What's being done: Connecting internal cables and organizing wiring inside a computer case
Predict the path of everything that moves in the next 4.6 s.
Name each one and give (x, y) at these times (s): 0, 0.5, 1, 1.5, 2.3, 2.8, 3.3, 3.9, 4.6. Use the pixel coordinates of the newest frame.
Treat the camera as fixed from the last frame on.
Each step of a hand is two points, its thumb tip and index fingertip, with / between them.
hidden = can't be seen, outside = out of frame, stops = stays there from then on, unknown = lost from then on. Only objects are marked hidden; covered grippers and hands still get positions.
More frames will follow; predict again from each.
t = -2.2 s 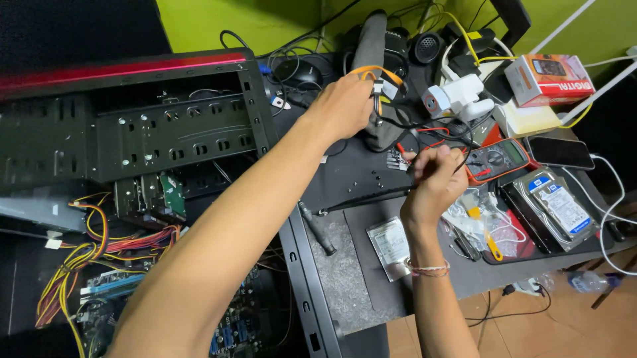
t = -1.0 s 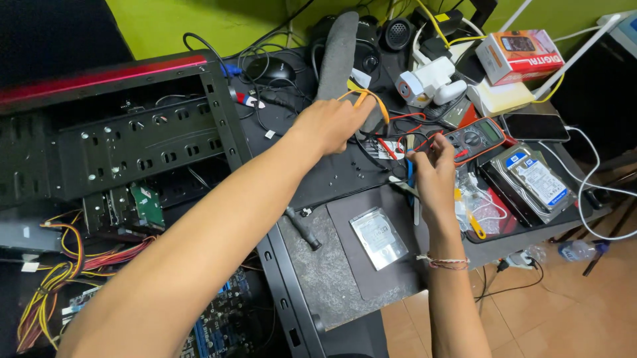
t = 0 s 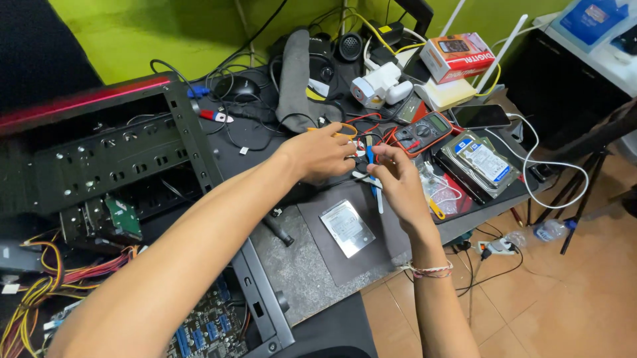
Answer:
bundle of multicolored power supply wires: (60, 282) (60, 282) (60, 282) (109, 268) (83, 277) (67, 282) (58, 287) stops
left hand: (335, 162)/(342, 161) (339, 147)/(350, 144) (86, 221)/(55, 232) (93, 298)/(97, 290) (79, 306)/(76, 304) (59, 310)/(46, 311) (62, 330)/(45, 338) (57, 333)/(55, 334) (36, 345)/(43, 350)
right hand: (370, 168)/(375, 149) (359, 168)/(356, 160) (92, 212)/(102, 209) (132, 288)/(148, 285) (106, 295)/(130, 279) (102, 299)/(136, 277) (97, 303)/(126, 283) (95, 305)/(127, 285) (99, 305)/(134, 282)

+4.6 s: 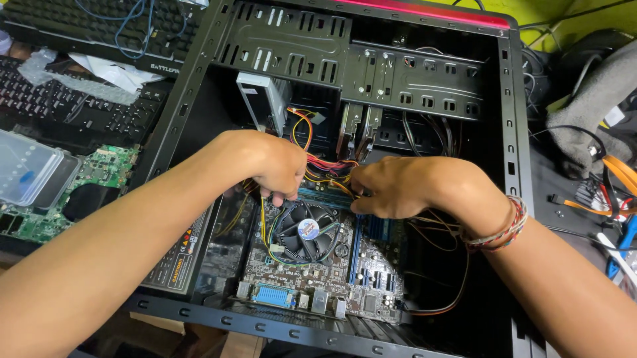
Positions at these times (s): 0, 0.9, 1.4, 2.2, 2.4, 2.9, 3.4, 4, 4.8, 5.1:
left hand: (288, 200)/(284, 206) (291, 203)/(283, 208) (291, 193)/(287, 200) (294, 207)/(284, 203) (292, 212)/(281, 205) (285, 209)/(276, 203) (289, 204)/(279, 201) (284, 204)/(281, 197) (286, 201)/(291, 186) (287, 197)/(295, 183)

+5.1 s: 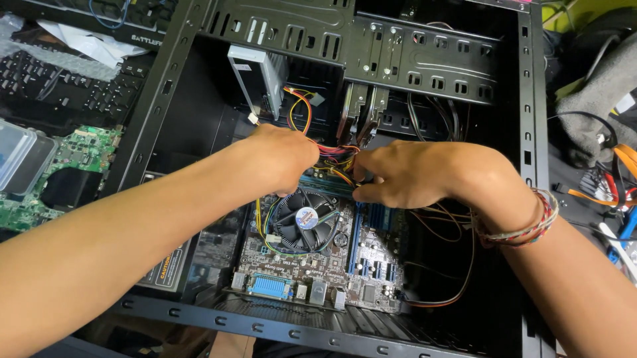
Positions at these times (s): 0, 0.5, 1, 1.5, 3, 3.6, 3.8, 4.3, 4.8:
bundle of multicolored power supply wires: (326, 152) (324, 153) (318, 150) (320, 152) (312, 146) (312, 146) (312, 146) (345, 148) (334, 138)
left hand: (282, 186)/(290, 171) (274, 196)/(279, 180) (283, 193)/(267, 195) (277, 187)/(290, 177) (312, 202)/(313, 195) (301, 217)/(301, 207) (299, 221)/(301, 209) (312, 162)/(339, 151) (328, 130)/(316, 131)
right hand: (357, 194)/(369, 186) (356, 196)/(368, 193) (353, 212)/(366, 215) (354, 208)/(365, 210) (373, 247)/(350, 245) (374, 214)/(381, 224) (358, 204)/(392, 207) (372, 177)/(381, 178) (369, 174)/(371, 179)

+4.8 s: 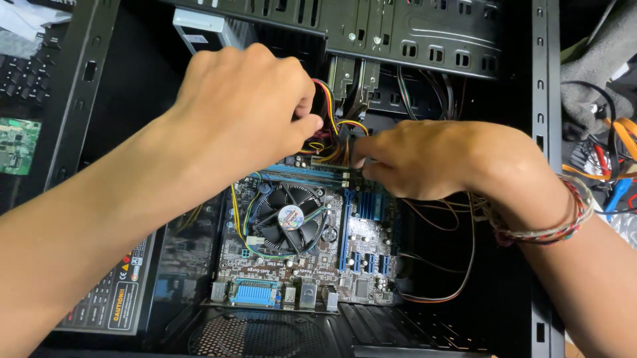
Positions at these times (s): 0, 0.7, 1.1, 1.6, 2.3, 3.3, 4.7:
bundle of multicolored power supply wires: (318, 124) (289, 131) (288, 131) (290, 131) (290, 134) (281, 130) (286, 130)
left hand: (312, 118)/(297, 119) (241, 190)/(238, 162) (241, 213)/(240, 178) (224, 174)/(230, 175) (227, 201)/(240, 181) (214, 129)/(221, 136) (245, 197)/(245, 199)
right hand: (363, 170)/(364, 173) (354, 184)/(350, 185) (355, 187)/(359, 190) (356, 186)/(352, 185) (344, 201)/(344, 194) (344, 204)/(342, 176) (355, 221)/(322, 198)

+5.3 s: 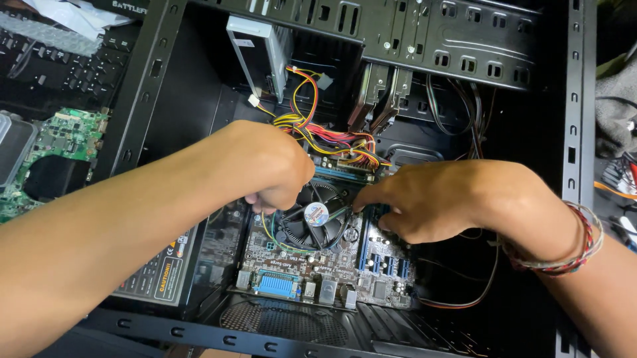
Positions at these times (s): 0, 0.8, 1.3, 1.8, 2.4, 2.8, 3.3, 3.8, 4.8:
bundle of multicolored power supply wires: (315, 132) (319, 134) (324, 137) (318, 133) (326, 138) (348, 142) (322, 144) (307, 134) (311, 135)
left hand: (258, 201)/(257, 208) (275, 164)/(305, 168) (273, 157)/(290, 143) (257, 167)/(259, 163) (282, 179)/(292, 145) (330, 171)/(318, 166) (315, 126)/(320, 121) (288, 156)/(287, 122) (302, 159)/(290, 128)
right hand: (386, 224)/(354, 213) (381, 218)/(357, 207) (386, 196)/(368, 191) (389, 188)/(369, 182) (395, 183)/(392, 177) (396, 183)/(393, 166) (346, 170)/(346, 168) (347, 188)/(337, 157) (349, 161)/(350, 165)

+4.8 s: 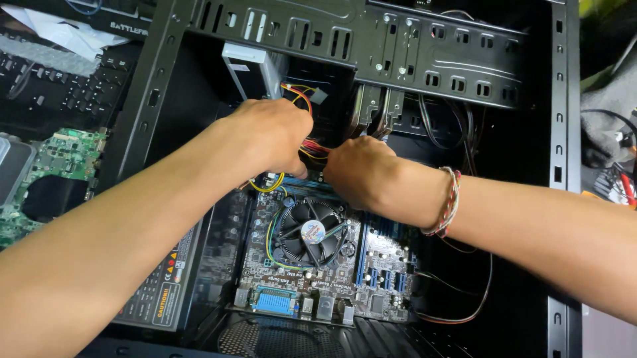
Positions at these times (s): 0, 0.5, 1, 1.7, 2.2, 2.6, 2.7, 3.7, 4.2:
left hand: (304, 174)/(292, 142) (287, 164)/(285, 150) (286, 174)/(289, 165) (288, 182)/(289, 163) (287, 184)/(289, 166) (283, 182)/(287, 167) (283, 182)/(288, 167) (283, 183)/(293, 173) (272, 184)/(283, 182)

